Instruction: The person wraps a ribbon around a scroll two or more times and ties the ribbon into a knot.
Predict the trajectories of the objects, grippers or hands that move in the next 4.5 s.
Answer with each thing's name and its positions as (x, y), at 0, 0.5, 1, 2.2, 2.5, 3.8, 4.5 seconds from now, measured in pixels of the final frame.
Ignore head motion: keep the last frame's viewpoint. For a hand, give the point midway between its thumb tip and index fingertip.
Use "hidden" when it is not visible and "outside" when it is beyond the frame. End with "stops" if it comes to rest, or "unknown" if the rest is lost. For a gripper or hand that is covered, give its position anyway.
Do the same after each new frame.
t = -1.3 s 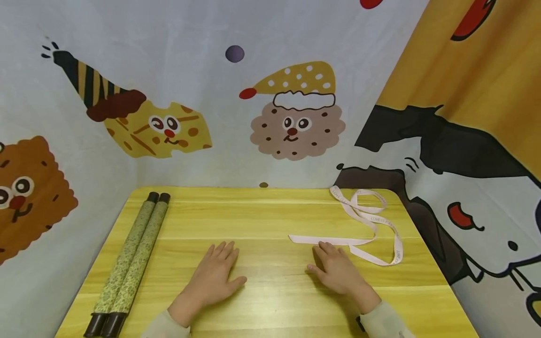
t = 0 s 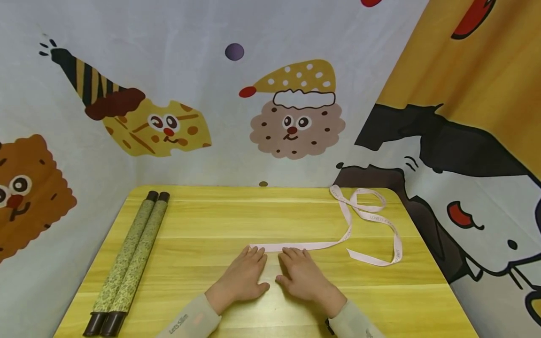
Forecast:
pink ribbon: (348, 223) (348, 223) (341, 223) (341, 228) (341, 228) (332, 245) (322, 245)
left hand: (269, 273) (263, 272) (250, 271) (234, 263) (229, 254) (195, 253) (176, 250)
right hand: (280, 266) (288, 264) (296, 261) (325, 259) (325, 259) (337, 255) (346, 254)

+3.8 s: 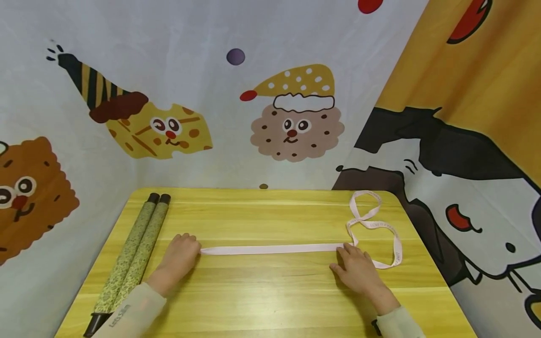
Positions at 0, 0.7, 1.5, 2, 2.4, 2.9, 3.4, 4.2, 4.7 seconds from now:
pink ribbon: (331, 247) (322, 247) (319, 246) (311, 247) stops
green rolled scroll: (134, 256) (134, 256) (134, 256) (134, 256) (134, 256) (134, 256) (134, 256) (153, 251) (189, 248)
left hand: (195, 255) (177, 251) (172, 250) (152, 236) (149, 239) (141, 246) (144, 261) (160, 258) (190, 248)

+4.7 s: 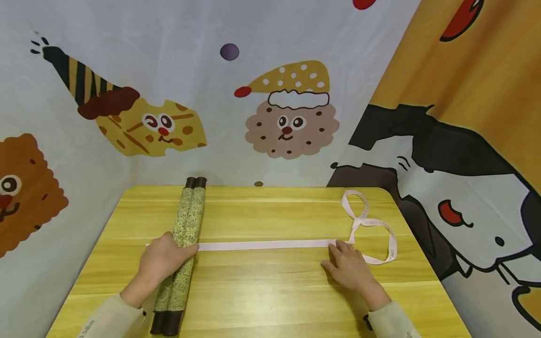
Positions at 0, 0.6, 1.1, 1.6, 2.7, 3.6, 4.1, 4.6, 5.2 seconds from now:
pink ribbon: (304, 243) (302, 244) (301, 243) hidden (302, 243) (302, 242) (302, 242) (298, 241) (292, 242)
green rolled scroll: (183, 247) (217, 251) (241, 253) (251, 257) stops
left hand: (185, 246) (219, 245) (242, 247) (252, 249) (253, 248) (236, 245) (235, 249) (226, 251) (217, 252)
right hand: (329, 254) (320, 254) (317, 254) unknown

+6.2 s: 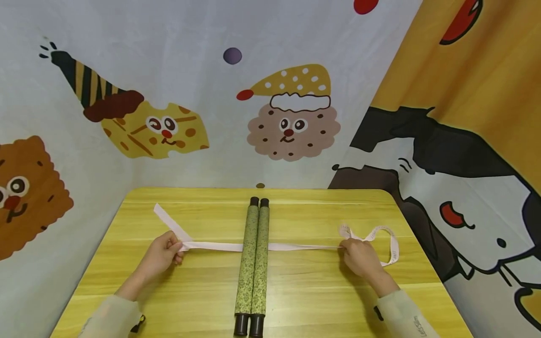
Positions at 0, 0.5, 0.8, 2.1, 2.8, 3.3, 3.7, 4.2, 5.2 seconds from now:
pink ribbon: (281, 247) (274, 248) stops
left hand: (180, 248) (156, 248) (171, 240) (214, 255) (196, 253) (182, 252) (175, 254) (201, 251) (206, 250)
right hand: (344, 250) (346, 249) (344, 249) (345, 247) (350, 255) (350, 255) (348, 251) (324, 257) (327, 254)

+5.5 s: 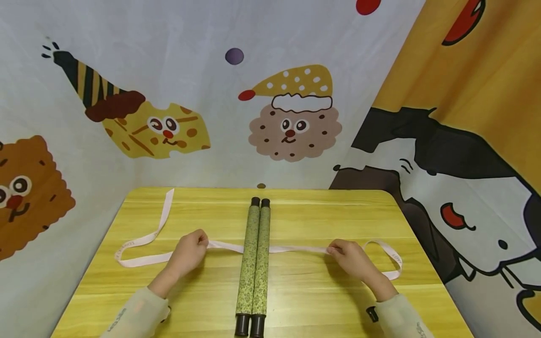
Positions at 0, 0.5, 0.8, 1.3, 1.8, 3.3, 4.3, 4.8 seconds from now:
pink ribbon: (271, 249) (271, 249) (271, 248) (271, 248) (269, 242) (256, 244) stops
left hand: (208, 245) (214, 237) (221, 233) (236, 229) (249, 226) (256, 236) (256, 234) (255, 231)
right hand: (329, 251) (326, 250) (317, 246) (292, 244) (271, 240) (258, 234) (260, 233) (260, 229)

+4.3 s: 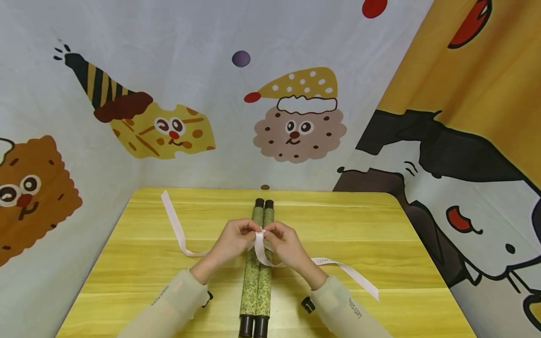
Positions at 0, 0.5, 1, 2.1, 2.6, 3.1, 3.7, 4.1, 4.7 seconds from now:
right hand: (264, 234) (264, 229) (268, 229) (273, 216) (281, 210) (283, 206) (290, 201) (291, 207) (308, 200)

